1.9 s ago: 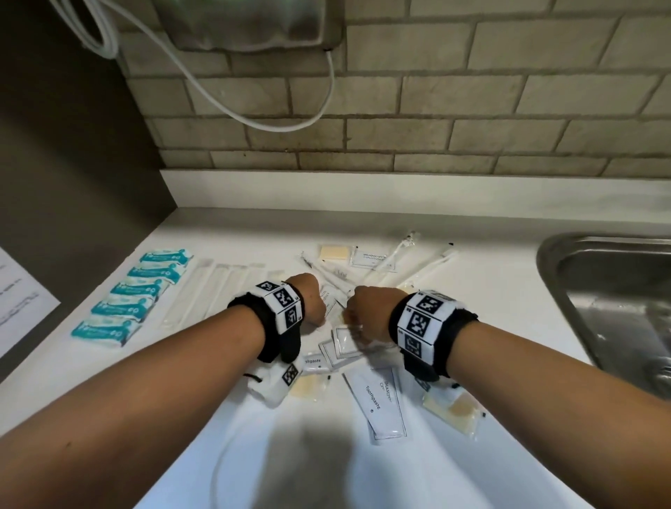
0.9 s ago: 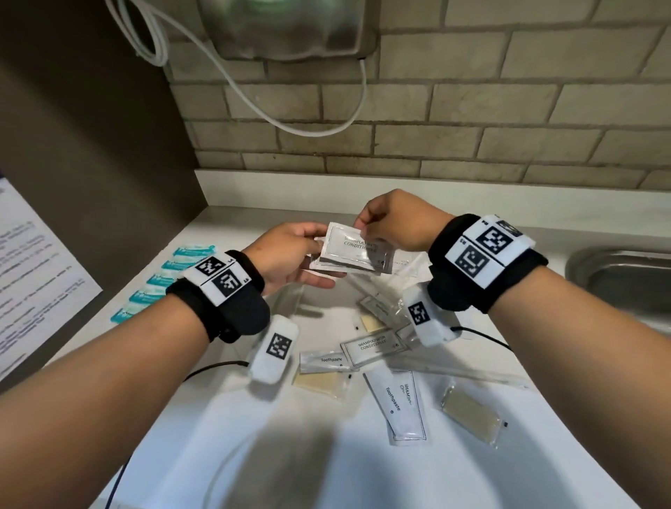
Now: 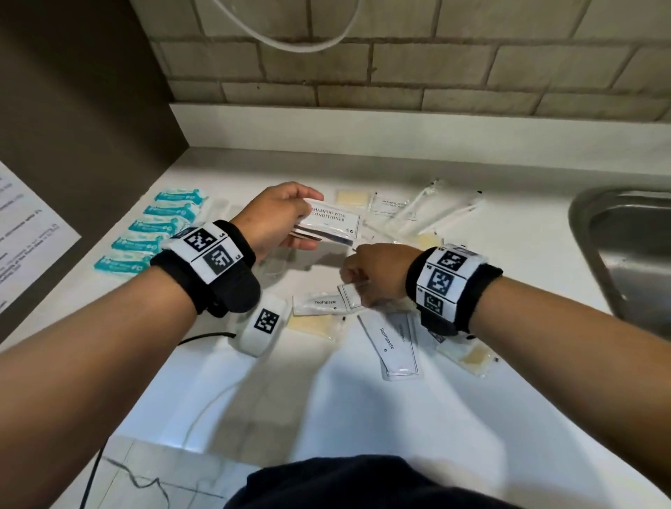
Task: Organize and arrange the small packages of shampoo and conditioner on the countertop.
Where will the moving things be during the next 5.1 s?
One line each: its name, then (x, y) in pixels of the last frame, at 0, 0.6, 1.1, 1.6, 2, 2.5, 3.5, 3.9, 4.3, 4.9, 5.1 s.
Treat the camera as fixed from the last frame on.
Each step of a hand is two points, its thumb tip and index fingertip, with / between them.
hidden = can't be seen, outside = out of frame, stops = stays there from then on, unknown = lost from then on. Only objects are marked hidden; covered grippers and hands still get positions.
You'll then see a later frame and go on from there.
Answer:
stack of shampoo sachets: (328, 222) (361, 221) (368, 236) (363, 234) (349, 264) (365, 238) (342, 202) (325, 211) (302, 228) (288, 238) (300, 230)
white shampoo sachet: (353, 296) (392, 313) (420, 246) hidden hidden hidden hidden hidden hidden hidden hidden
white shampoo sachet: (403, 341) (403, 341) (403, 341) (405, 337) (381, 261) (364, 227) hidden hidden hidden hidden hidden
white shampoo sachet: (392, 206) (392, 206) (392, 206) (392, 206) hidden hidden (384, 201) (353, 198) (307, 221) hidden hidden
left hand: (308, 208)/(324, 202) (336, 206)/(356, 199) (342, 220)/(363, 211) (340, 219)/(361, 213) (348, 235)/(367, 239) (371, 208)/(370, 207) (330, 191)/(338, 181) (313, 191)/(327, 187) (295, 217)/(301, 206) (274, 224)/(284, 214) (285, 218)/(295, 207)
right hand: (370, 297)/(352, 286) (377, 356)/(392, 310) (415, 270)/(427, 232) (395, 344)/(412, 318) (374, 265)/(378, 237) (361, 242)/(366, 188) (397, 195)/(398, 193) (350, 208)/(353, 188) (302, 240)/(330, 208) (309, 318)/(318, 291) (348, 283)/(363, 254)

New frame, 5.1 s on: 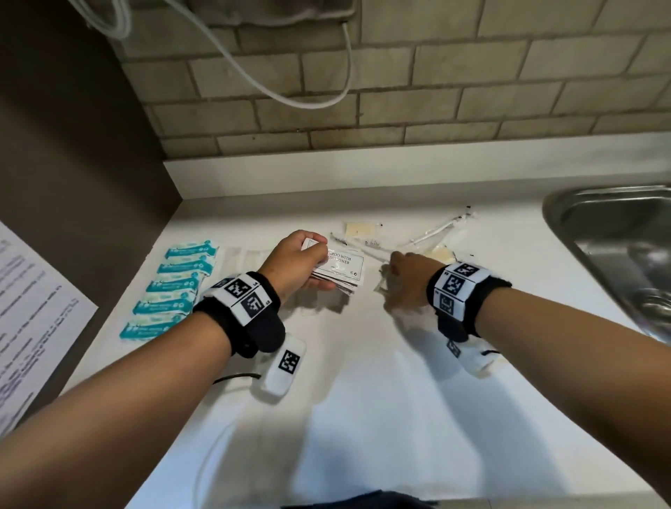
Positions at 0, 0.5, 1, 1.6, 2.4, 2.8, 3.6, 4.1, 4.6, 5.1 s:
stack of shampoo sachets: (337, 264) (346, 247) (352, 261) (377, 277) (372, 313) (373, 311) (372, 316) (370, 316) (361, 303) (357, 299)
wrapped cream soap bar: (359, 230) (359, 230) (383, 228) (411, 234) stops
left hand: (323, 255)/(328, 244) (333, 236)/(338, 225) (341, 251)/(345, 238) (379, 282)/(387, 254) (363, 324)/(368, 303) (359, 318)/(355, 298) (356, 310)/(353, 302) (354, 308)/(356, 303) (344, 287)/(348, 286) (345, 285)/(347, 285)
right hand: (387, 307)/(392, 278) (389, 260)/(388, 246) (401, 264)/(381, 241) (391, 295)/(387, 270) (387, 326)/(385, 309) (396, 322)/(394, 314) (383, 328)/(386, 306) (388, 315)/(387, 300) (382, 302)/(381, 295) (381, 295)/(372, 288)

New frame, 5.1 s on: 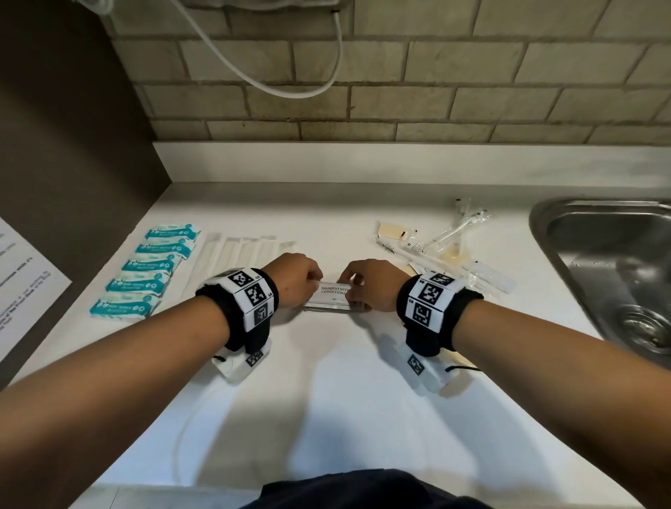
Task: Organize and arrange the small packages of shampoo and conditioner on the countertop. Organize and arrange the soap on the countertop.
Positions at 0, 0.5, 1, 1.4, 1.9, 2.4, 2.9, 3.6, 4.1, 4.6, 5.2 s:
stack of wrapped soap bars: hidden hidden hidden hidden hidden (405, 293) (414, 291) (417, 279) (389, 259) (402, 255) (421, 222)
wrapped cream soap bar: (472, 359) (472, 359) (472, 359) (472, 359) (458, 344) (437, 302) (429, 270) (428, 274) hidden hidden hidden
wrapped cream soap bar: hidden hidden hidden (410, 306) (410, 306) (410, 306) (410, 306) (421, 303) (431, 268) (420, 250) hidden
left hand: (316, 281)/(320, 281) (320, 312)/(326, 285) (323, 315)/(325, 281) (395, 274)/(381, 260) (409, 293)/(390, 286) (423, 284)/(410, 275) (397, 299)/(407, 281) (420, 288)/(410, 264) (384, 246)/(380, 233) (426, 218)/(418, 248) (420, 211)/(416, 210)
right hand: (351, 294)/(344, 286) (347, 322)/(347, 299) (347, 320)/(343, 295) (445, 335)/(441, 318) (472, 373)/(467, 347) (449, 315)/(442, 295) (441, 267)/(448, 271) (417, 320)/(422, 293) (411, 309)/(420, 273) (405, 284)/(408, 246) (461, 253)/(451, 255)

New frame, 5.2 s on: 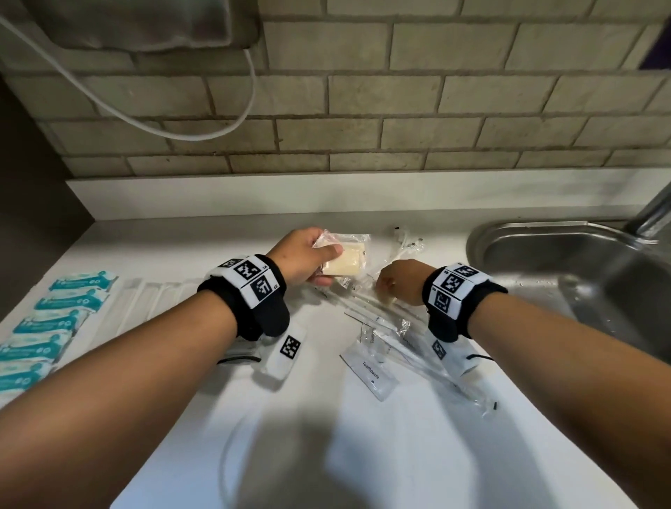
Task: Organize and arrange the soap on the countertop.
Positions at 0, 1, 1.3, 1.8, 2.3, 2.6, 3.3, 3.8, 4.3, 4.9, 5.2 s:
stack of wrapped soap bars: (343, 258) (319, 241) (298, 238) (246, 239) (225, 244) (210, 260) (261, 414) (274, 418) (284, 421) stops
wrapped cream soap bar: (328, 270) (328, 270) (329, 260) (310, 270) (276, 221) (222, 260) hidden hidden hidden hidden hidden
left hand: (339, 248)/(339, 245) (311, 231)/(310, 219) (290, 227)/(289, 216) (236, 232)/(235, 220) (214, 233)/(217, 222) (207, 246)/(216, 229) (254, 446)/(266, 388) (277, 441)/(282, 398) (264, 437)/(280, 370) (279, 451)/(273, 393) (280, 448)/(284, 373)
right hand: (388, 287)/(381, 288) (395, 265)/(386, 262) (342, 262)/(340, 250) (307, 275)/(319, 263) (289, 232)/(287, 215) (238, 273)/(237, 235) (256, 457)/(272, 397) (276, 452)/(288, 425) (273, 449)/(293, 392) (283, 448)/(292, 404) (294, 449)/(292, 400)

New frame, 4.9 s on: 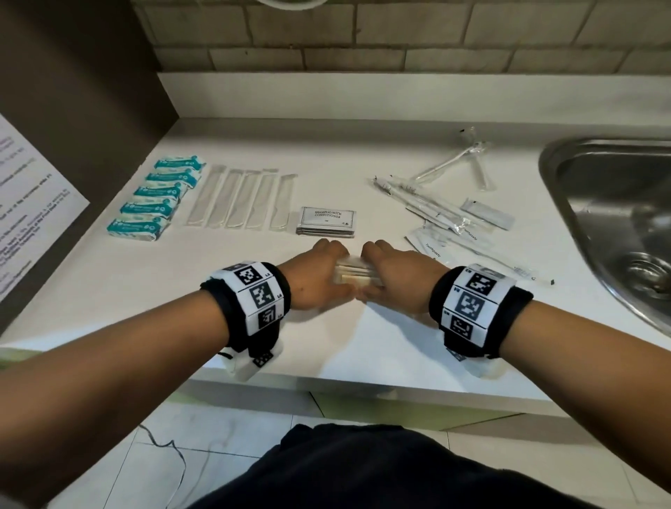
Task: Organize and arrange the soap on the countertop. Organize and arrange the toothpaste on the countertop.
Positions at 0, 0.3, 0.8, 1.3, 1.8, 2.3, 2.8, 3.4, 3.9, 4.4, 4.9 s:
stack of wrapped soap bars: (355, 274) (358, 272) (361, 269) (360, 270) (361, 275) (345, 207) (325, 155) (327, 190) stops
left hand: (354, 293)/(347, 256) (356, 290)/(359, 238) (342, 277)/(350, 247) (351, 279)/(355, 244) (354, 292)/(350, 268) (339, 222)/(336, 196) (318, 163)/(314, 152) (323, 194)/(312, 198) (323, 195)/(311, 197) (405, 186)/(396, 176) (437, 249)/(429, 228)
right hand: (358, 291)/(365, 263) (367, 293)/(366, 260) (369, 283)/(366, 260) (367, 292)/(366, 261) (368, 296)/(364, 269) (359, 226)/(357, 201) (339, 170)/(344, 163) (337, 203)/(343, 200) (338, 200)/(344, 192) (431, 211)/(434, 206) (475, 231)/(468, 236)

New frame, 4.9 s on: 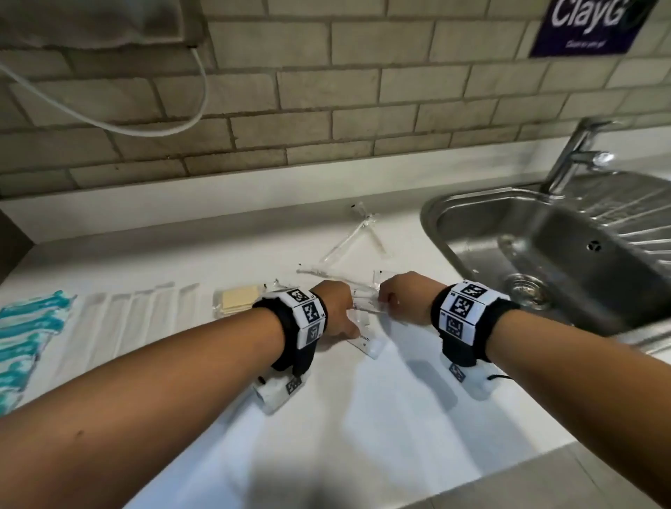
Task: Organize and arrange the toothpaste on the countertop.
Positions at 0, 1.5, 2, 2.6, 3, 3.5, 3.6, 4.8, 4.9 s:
bunch of white toothpaste sachets: (364, 338) (367, 263) (358, 259) (350, 262) (350, 283) (345, 279) (340, 274) (321, 240) (325, 240)
white toothpaste sachet: hidden hidden hidden (405, 279) (412, 282) (359, 250) (354, 259) hidden hidden
plastic-wrapped toothbrushes: (344, 280) (344, 280) (344, 280) (344, 280) (344, 280) (344, 280) (344, 280) (351, 258) (354, 259)
left hand: (361, 331)/(349, 309) (356, 245)/(362, 247) (347, 243)/(354, 245) (329, 249)/(342, 247) (327, 276)/(337, 270) (323, 279)/(343, 267) (322, 276)/(339, 259) (304, 238)/(313, 228) (309, 238)/(318, 229)
right hand: (390, 304)/(385, 309) (405, 270)/(395, 257) (391, 281)/(392, 273) (414, 274)/(409, 272) (417, 291)/(411, 276) (363, 251)/(369, 241) (359, 261)/(368, 251) (375, 271)/(376, 263) (380, 272)/(381, 264)

